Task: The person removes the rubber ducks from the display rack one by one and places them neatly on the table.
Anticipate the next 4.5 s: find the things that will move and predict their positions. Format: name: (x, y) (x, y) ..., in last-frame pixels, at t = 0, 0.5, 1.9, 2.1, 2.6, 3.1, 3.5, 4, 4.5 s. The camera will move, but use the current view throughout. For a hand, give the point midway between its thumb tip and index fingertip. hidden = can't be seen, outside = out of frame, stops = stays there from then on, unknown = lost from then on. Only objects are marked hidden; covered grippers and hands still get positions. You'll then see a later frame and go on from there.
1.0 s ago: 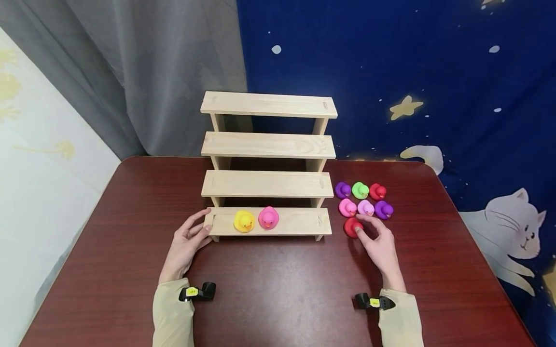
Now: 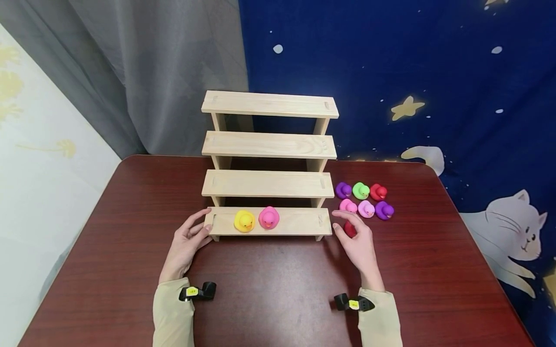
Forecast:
bright pink rubber duck: (269, 218) (269, 218) (269, 218) (269, 218) (268, 219) (278, 219) (285, 218) (302, 217) (322, 219)
right hand: (328, 220) (310, 221) (264, 218) (261, 219) (261, 220) (273, 219) (282, 218) (297, 217) (318, 219)

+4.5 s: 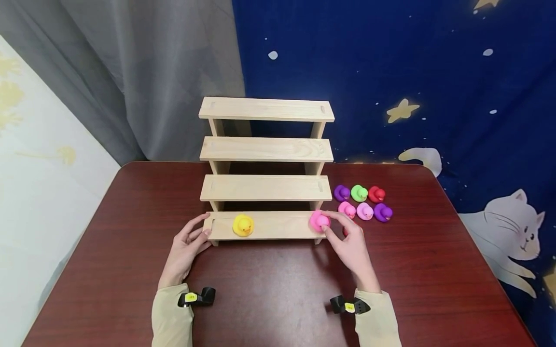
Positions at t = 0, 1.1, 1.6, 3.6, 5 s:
bright pink rubber duck: (320, 222) (355, 224) (368, 226) (372, 231) (372, 231)
right hand: (316, 221) (353, 223) (367, 224) (366, 221) (297, 217)

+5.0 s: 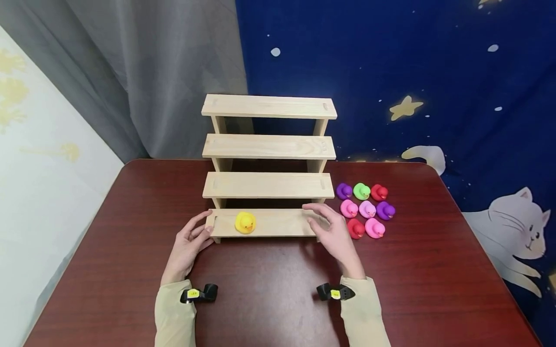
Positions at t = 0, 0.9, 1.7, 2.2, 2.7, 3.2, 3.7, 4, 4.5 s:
yellow rubber duck: (245, 223) (245, 223) (245, 223) (247, 222) (262, 220) (281, 219) (300, 216) (313, 216) (338, 218)
right hand: (299, 215) (250, 217) (239, 219) (240, 222) (255, 219) (276, 217) (296, 216) (310, 216) (336, 217)

